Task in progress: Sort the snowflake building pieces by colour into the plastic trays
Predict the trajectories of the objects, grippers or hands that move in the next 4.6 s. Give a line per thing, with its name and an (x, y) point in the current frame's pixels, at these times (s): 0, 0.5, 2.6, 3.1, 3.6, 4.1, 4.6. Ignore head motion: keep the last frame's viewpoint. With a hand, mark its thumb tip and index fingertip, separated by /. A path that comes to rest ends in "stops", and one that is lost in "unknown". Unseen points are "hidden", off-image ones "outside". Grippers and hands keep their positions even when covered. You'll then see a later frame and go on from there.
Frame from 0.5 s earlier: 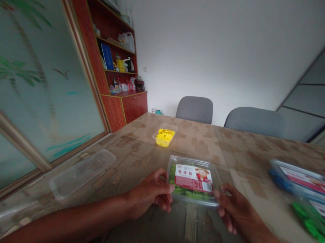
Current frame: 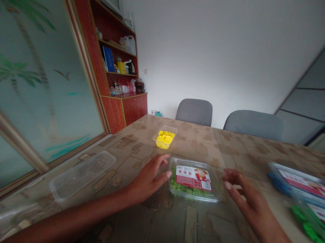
clear tray of yellow snowflake pieces: (165, 138) (165, 138) (165, 138) (165, 138) (165, 138) (166, 138) (171, 151)
left hand: (171, 172)/(171, 159) (179, 195)/(176, 159) (178, 206)/(186, 173) (136, 160)/(142, 141) (127, 154)/(129, 144) (166, 134)/(162, 130) unknown
right hand: (226, 182)/(224, 175) (194, 207)/(190, 163) unknown

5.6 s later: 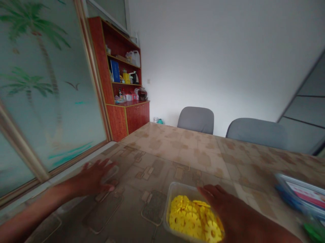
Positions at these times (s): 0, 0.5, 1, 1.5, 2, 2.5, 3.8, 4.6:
clear tray of yellow snowflake pieces: (194, 216) (203, 224) (203, 224) (203, 224) (203, 227) (203, 225) (208, 220) (209, 219)
plain clear plastic lid: (87, 186) (86, 191) (170, 213) (214, 205) (208, 221) (207, 221) (210, 217) (216, 224)
left hand: (110, 186)/(116, 164) (102, 183)/(109, 164) (165, 236)/(175, 166) (199, 238)/(204, 178) (182, 192)/(192, 192) (179, 189)/(179, 193) outside/(206, 198) outside/(206, 196)
right hand: outside/(197, 192) outside/(219, 200) unknown

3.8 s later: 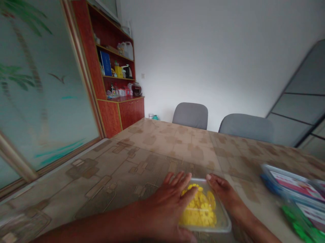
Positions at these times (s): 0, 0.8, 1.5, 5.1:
clear tray of yellow snowflake pieces: (198, 208) (198, 206) (185, 207) outside
plain clear plastic lid: (199, 205) (198, 201) (184, 201) outside
left hand: outside/(197, 189) (195, 236)/(197, 186) (172, 175)/(177, 161) unknown
right hand: (205, 177)/(206, 188) (218, 195)/(206, 184) outside/(180, 183) unknown

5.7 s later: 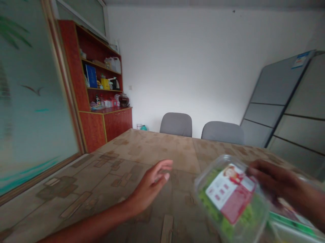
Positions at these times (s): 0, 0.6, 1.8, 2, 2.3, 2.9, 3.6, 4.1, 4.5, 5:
clear tray for lime-green pieces: (231, 202) (144, 193) (150, 199) (151, 198) (150, 194) (155, 213) (155, 216) (156, 215) (157, 214) (158, 209)
clear lid with red and white label: (232, 193) (145, 188) (151, 193) (152, 192) (150, 188) (158, 209) (159, 211) (159, 211) (160, 210) (164, 207)
bunch of lime-green snowflake pieces: (230, 208) (143, 198) (149, 203) (150, 203) (148, 197) (148, 218) (149, 222) (149, 222) (148, 219) (151, 212)
left hand: (168, 175)/(172, 165) (130, 226)/(145, 179) (139, 230)/(138, 220) (137, 223)/(142, 209) (135, 196)/(138, 170) (142, 200)/(140, 178) (143, 199)/(142, 179) (143, 195)/(144, 179) (138, 190)/(144, 177) outside/(152, 174)
right hand: (234, 171)/(237, 181) (163, 183)/(160, 181) (169, 180)/(165, 182) (170, 185)/(169, 184) (172, 179)/(176, 184) (152, 182)/(161, 193) (144, 182)/(146, 186) (150, 180)/(149, 184) (149, 178)/(151, 182) (150, 175)/(154, 181)

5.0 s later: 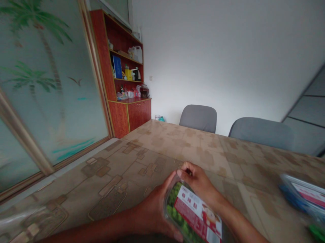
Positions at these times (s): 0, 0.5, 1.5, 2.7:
clear tray for lime-green pieces: (193, 215) (179, 194) (162, 168) (144, 147)
clear lid with red and white label: (197, 212) (202, 209) (208, 211) (177, 214)
bunch of lime-green snowflake pieces: (184, 215) (174, 194) (162, 168) (145, 146)
right hand: (179, 172)/(183, 179) (187, 163)/(192, 172) (197, 175)/(195, 175) (182, 183)/(186, 188)

